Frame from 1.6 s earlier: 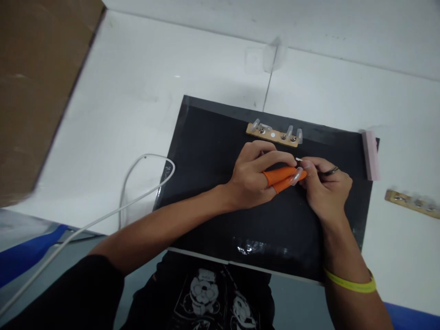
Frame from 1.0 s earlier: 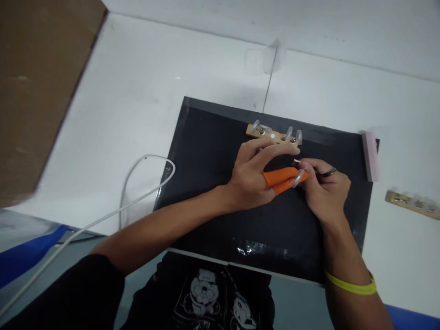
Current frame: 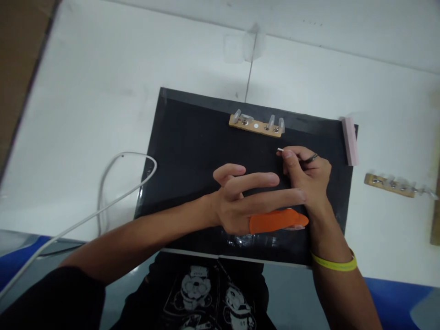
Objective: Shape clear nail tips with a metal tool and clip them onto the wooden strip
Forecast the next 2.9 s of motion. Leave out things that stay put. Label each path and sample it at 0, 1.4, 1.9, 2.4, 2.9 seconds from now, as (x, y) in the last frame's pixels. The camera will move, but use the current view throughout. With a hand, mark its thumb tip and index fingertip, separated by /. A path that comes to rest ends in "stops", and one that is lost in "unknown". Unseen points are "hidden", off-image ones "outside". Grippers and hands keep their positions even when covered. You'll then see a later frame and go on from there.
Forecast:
clear nail tip: hidden (261, 205) (253, 196) stops
thin metal tool: (281, 150) (309, 146) (302, 147) (305, 158) (289, 204)
right hand: (283, 153)/(277, 155) (312, 148)/(301, 150) (302, 151)/(296, 151) (304, 161)/(297, 162) (291, 211)/(287, 202)

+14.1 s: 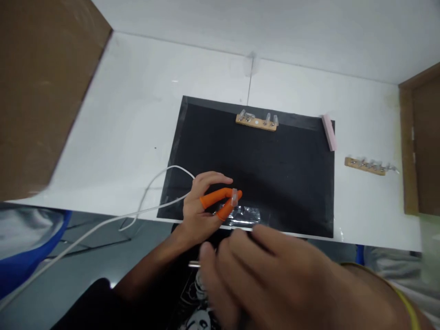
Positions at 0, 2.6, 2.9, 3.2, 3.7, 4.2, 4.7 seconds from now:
clear nail tip: (234, 198) (250, 247) (253, 253) (252, 255) (250, 221) stops
thin metal tool: (195, 265) (264, 293) outside outside hidden hidden hidden
left hand: (233, 194)/(236, 194) (251, 240)/(254, 245) (253, 243)/(257, 247) (252, 246)/(256, 250) (246, 216)/(250, 219) (243, 213)/(247, 215) (242, 214)/(246, 215)
right hand: (228, 272)/(216, 254) outside/(248, 326) outside/(250, 327) outside/(261, 294) (283, 328)/(266, 288) (395, 206)/(386, 194) (379, 288)/(345, 258)

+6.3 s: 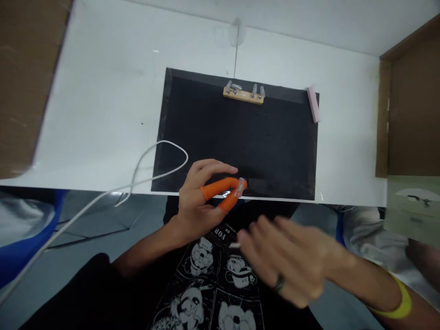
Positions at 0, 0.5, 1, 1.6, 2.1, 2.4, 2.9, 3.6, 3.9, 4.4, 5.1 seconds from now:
clear nail tip: (240, 188) (244, 193) (243, 194) (244, 196) (249, 198) (247, 197) (245, 196) (246, 198) (247, 198) (249, 192) (250, 195)
thin metal tool: (235, 245) (243, 242) (255, 225) (228, 280) (230, 267) (232, 264) (232, 263) (235, 255) (231, 267) (241, 246) (252, 222)
left hand: (238, 184)/(240, 185) (243, 188)/(245, 190) (244, 188)/(245, 191) (244, 189)/(246, 192) (247, 191)/(249, 191) (246, 192)/(247, 192) (244, 191)/(246, 191) (244, 191)/(248, 192) (247, 192)/(248, 193) (245, 187)/(247, 188) (248, 191)/(251, 191)
right hand: (261, 254)/(251, 242) (263, 251)/(255, 235) (268, 266)/(248, 244) (267, 283)/(245, 254) (266, 285)/(245, 246) (267, 275)/(246, 238) (266, 266)/(248, 237) (262, 269)/(245, 241) (272, 283)/(246, 249) (268, 265)/(250, 232) (281, 240)/(263, 216)

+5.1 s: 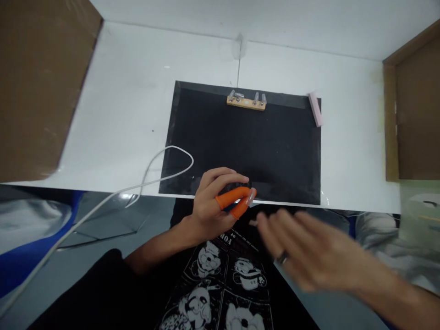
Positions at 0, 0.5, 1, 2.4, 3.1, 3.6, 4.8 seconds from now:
clear nail tip: (252, 197) (229, 155) (182, 69) (253, 99) (254, 97) (255, 97) (258, 95)
thin metal tool: (253, 223) (253, 211) (252, 182) (208, 178) stops
left hand: (250, 193)/(252, 193) (230, 153)/(230, 151) (192, 79)/(185, 71) (253, 98)/(251, 102) (252, 100)/(251, 102) (253, 101)/(251, 101) (253, 101)/(254, 97)
right hand: (281, 241)/(263, 217) (258, 215)/(256, 209) (252, 188)/(253, 180) (212, 177)/(209, 182) stops

